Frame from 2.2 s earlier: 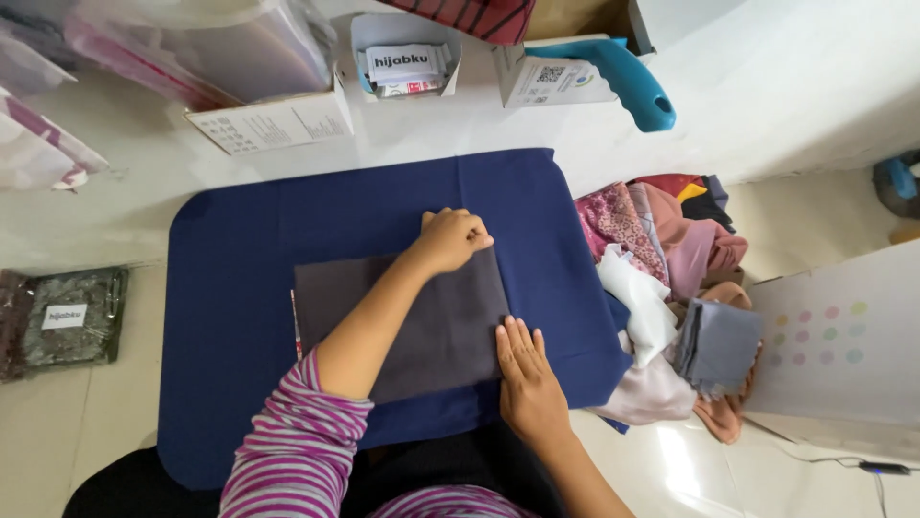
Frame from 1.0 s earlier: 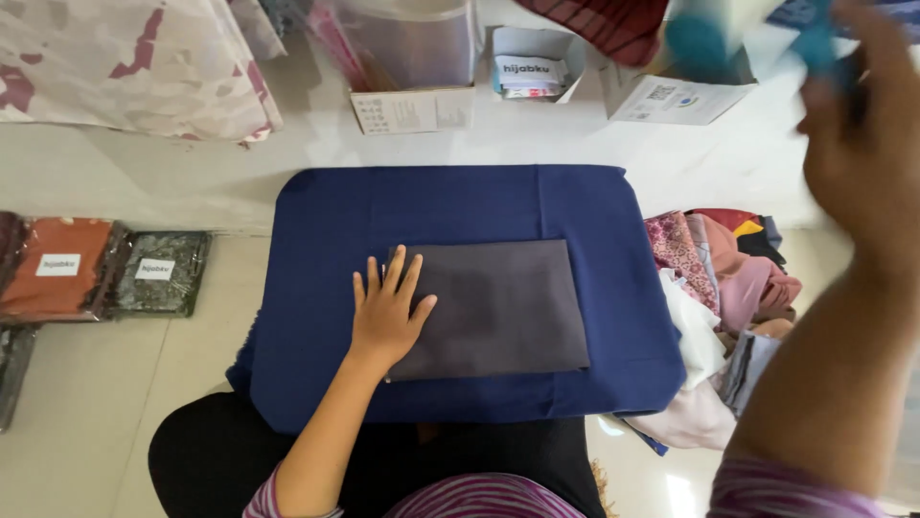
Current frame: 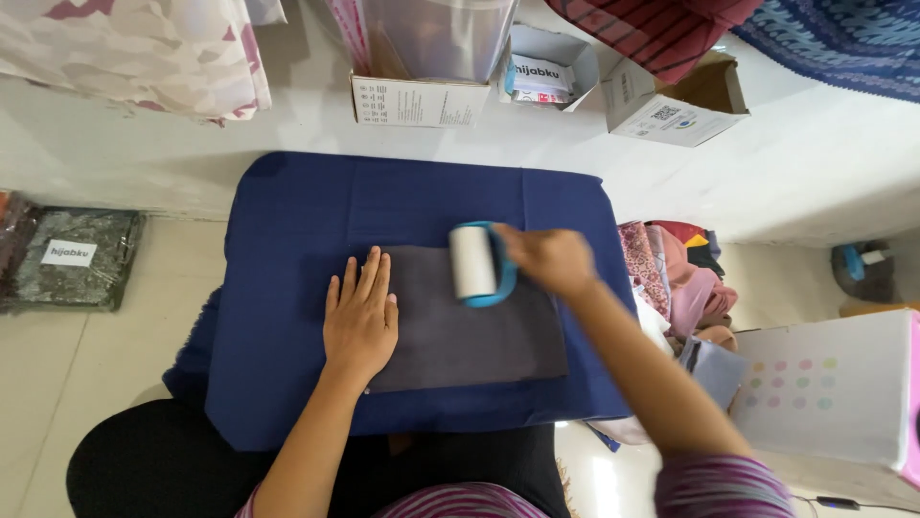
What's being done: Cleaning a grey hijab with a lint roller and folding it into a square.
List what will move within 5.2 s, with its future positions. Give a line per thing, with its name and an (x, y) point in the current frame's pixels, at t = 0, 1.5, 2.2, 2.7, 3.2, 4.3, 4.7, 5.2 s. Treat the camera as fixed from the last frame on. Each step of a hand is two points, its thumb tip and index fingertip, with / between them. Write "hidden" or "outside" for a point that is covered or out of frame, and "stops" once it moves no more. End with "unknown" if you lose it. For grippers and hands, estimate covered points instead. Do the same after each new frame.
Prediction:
blue-handled lint roller: (505, 260) (539, 299) (557, 307) (533, 340) (469, 343) (516, 277) (556, 375) (550, 315)
left hand: (390, 298)/(386, 258) (380, 295)/(385, 257) (378, 297)/(382, 258) (371, 293)/(375, 254) (370, 293)/(375, 253) (444, 307)/(436, 269) stops
right hand: (514, 248)/(513, 241) (541, 283)/(541, 284) (565, 286)/(561, 285) (536, 318)/(532, 319) (468, 319)/(461, 304) (509, 277)/(531, 258) (553, 387)/(577, 358) (545, 321)/(567, 301)

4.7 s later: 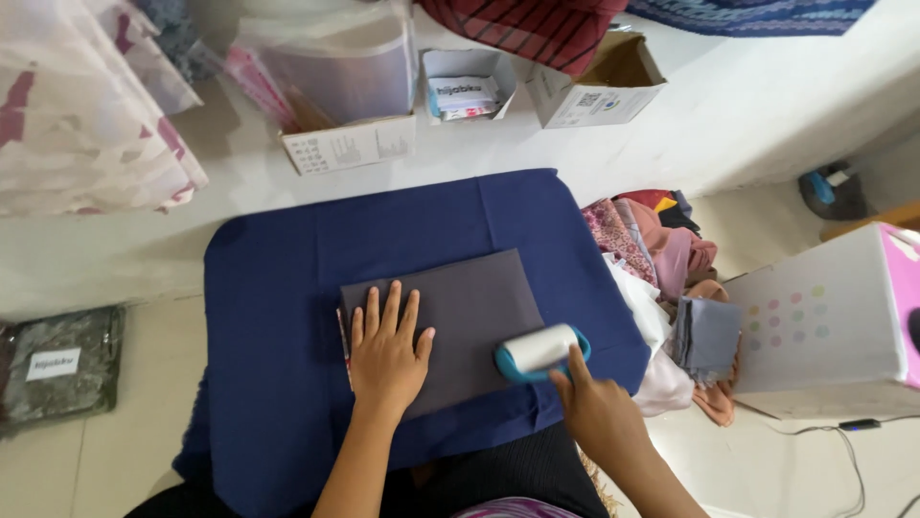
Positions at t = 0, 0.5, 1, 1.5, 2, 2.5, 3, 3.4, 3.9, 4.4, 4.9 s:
folded dark grey hijab: (443, 331) (443, 331) (443, 331) (443, 331) (446, 338) (418, 243) (404, 284) stops
blue-handled lint roller: (552, 371) (530, 318) (538, 312) (559, 227) (575, 221) (575, 221) (575, 221) (575, 221) (505, 220) (456, 273) (394, 293)
left hand: (430, 328)/(414, 291) (431, 331)/(413, 295) (431, 332)/(414, 295) (411, 318)/(398, 286) (379, 314)/(369, 294) (326, 294)/(329, 285) (351, 386)/(336, 345) (313, 416)/(303, 375) (343, 289)/(329, 263) (325, 300)/(312, 269) (326, 302)/(314, 270)
right hand: (555, 383)/(572, 348) (531, 320)/(548, 296) (530, 306)/(549, 287) (549, 221)/(558, 213) (477, 288)/(452, 253) (523, 239)/(521, 231) (517, 332)/(516, 288) (553, 314)/(559, 323) (506, 237)/(512, 224) (463, 258)/(481, 271) (401, 277)/(425, 293)

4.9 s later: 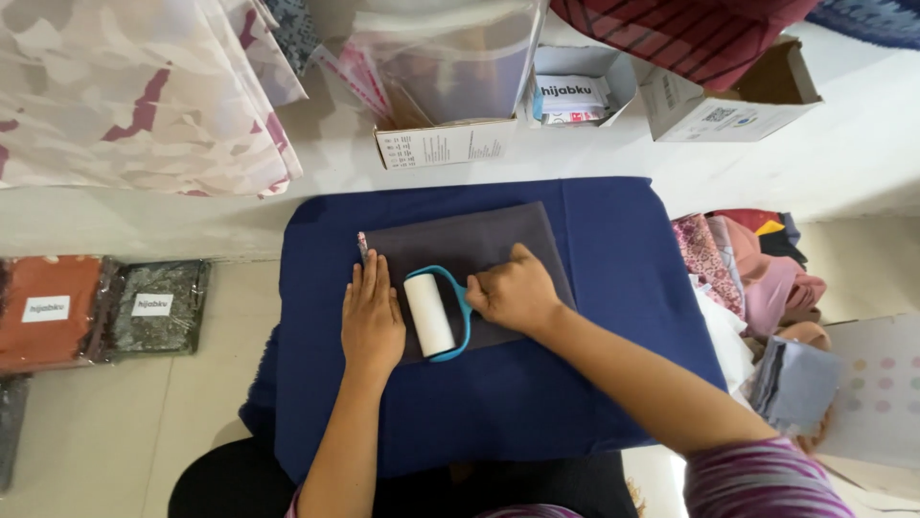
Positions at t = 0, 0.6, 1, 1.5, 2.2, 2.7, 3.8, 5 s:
blue-handled lint roller: (463, 302) (519, 244) (501, 227) (472, 234) (478, 277) (604, 266) (865, 118) (771, 108)
left hand: (390, 291)/(383, 258) (396, 277)/(384, 242) (389, 266)/(383, 232) stops
right hand: (468, 278)/(489, 297) (526, 222)/(548, 233) (504, 207)/(523, 220) (476, 210)/(496, 222) (471, 252)/(492, 262) (608, 240)/(632, 264) (869, 147)/(828, 191) (864, 104)/(836, 140)

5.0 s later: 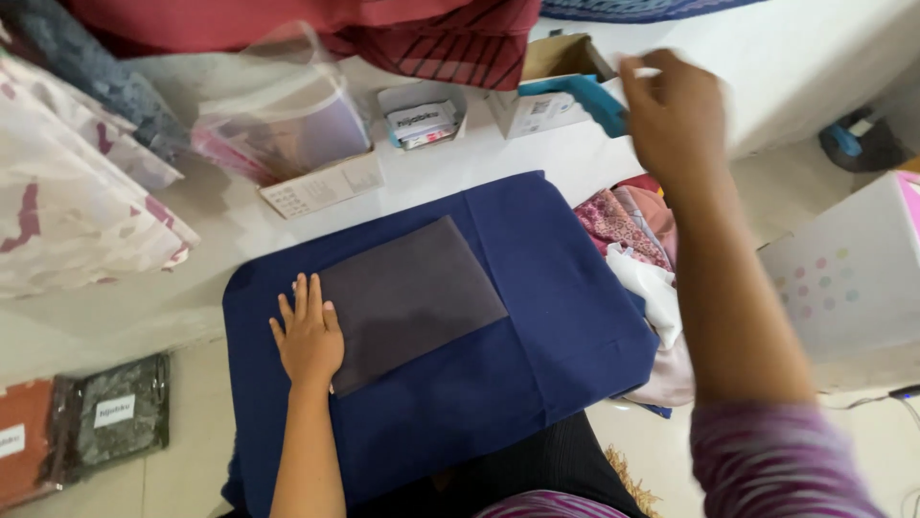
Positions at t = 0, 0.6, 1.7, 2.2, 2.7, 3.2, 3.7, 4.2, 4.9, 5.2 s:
folded dark grey hijab: (407, 302) (401, 302) (444, 317) (430, 327) (431, 327) (442, 359) (446, 365) (438, 371) stops
left hand: (326, 304)/(313, 276) (346, 277)/(337, 254) (398, 300)/(387, 282) (385, 334)/(374, 317) (386, 340)/(375, 314) (371, 341)/(377, 341) (366, 351)/(380, 339) (367, 340)/(377, 321) (423, 372)/(402, 328) (422, 385)/(386, 345)
right hand: (613, 66)/(622, 97) (476, 311)/(504, 306) (491, 221)/(504, 190) (466, 298)/(479, 282) (459, 311)/(447, 285) (479, 318)/(468, 324) (503, 324)/(473, 328) (487, 324)/(458, 309) (436, 369)/(448, 312) (463, 359)/(469, 306)

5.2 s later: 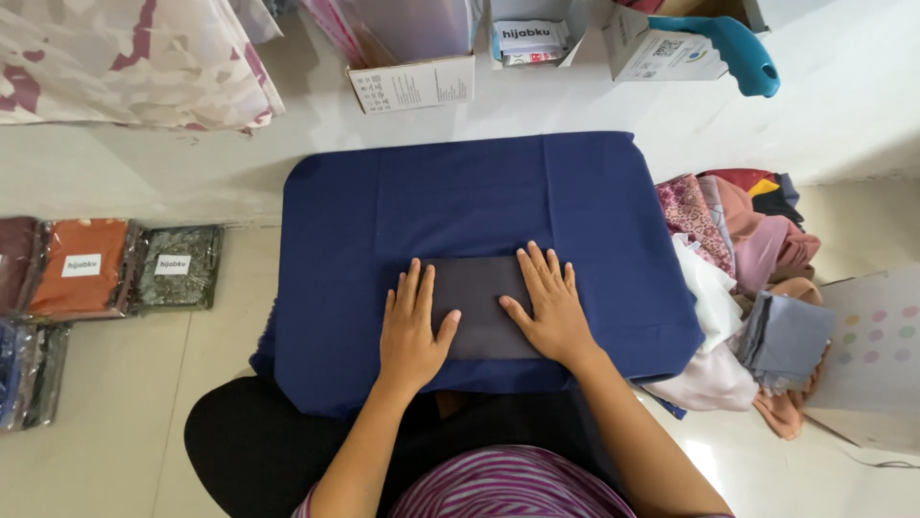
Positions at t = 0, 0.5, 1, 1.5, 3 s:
folded dark grey hijab: (477, 308) (486, 310) (485, 309) (458, 239) (465, 242)
blue-handled lint roller: (716, 29) (716, 29) (716, 29) (716, 29) outside
left hand: (455, 312)/(431, 266) (461, 329)/(428, 250) (436, 310)/(437, 280) (453, 267)/(412, 199) (453, 246)/(418, 208)
right hand: (500, 301)/(519, 252) (509, 321)/(537, 256) (531, 286)/(520, 273) (494, 255)/(508, 194) (749, 19)/(761, 14)

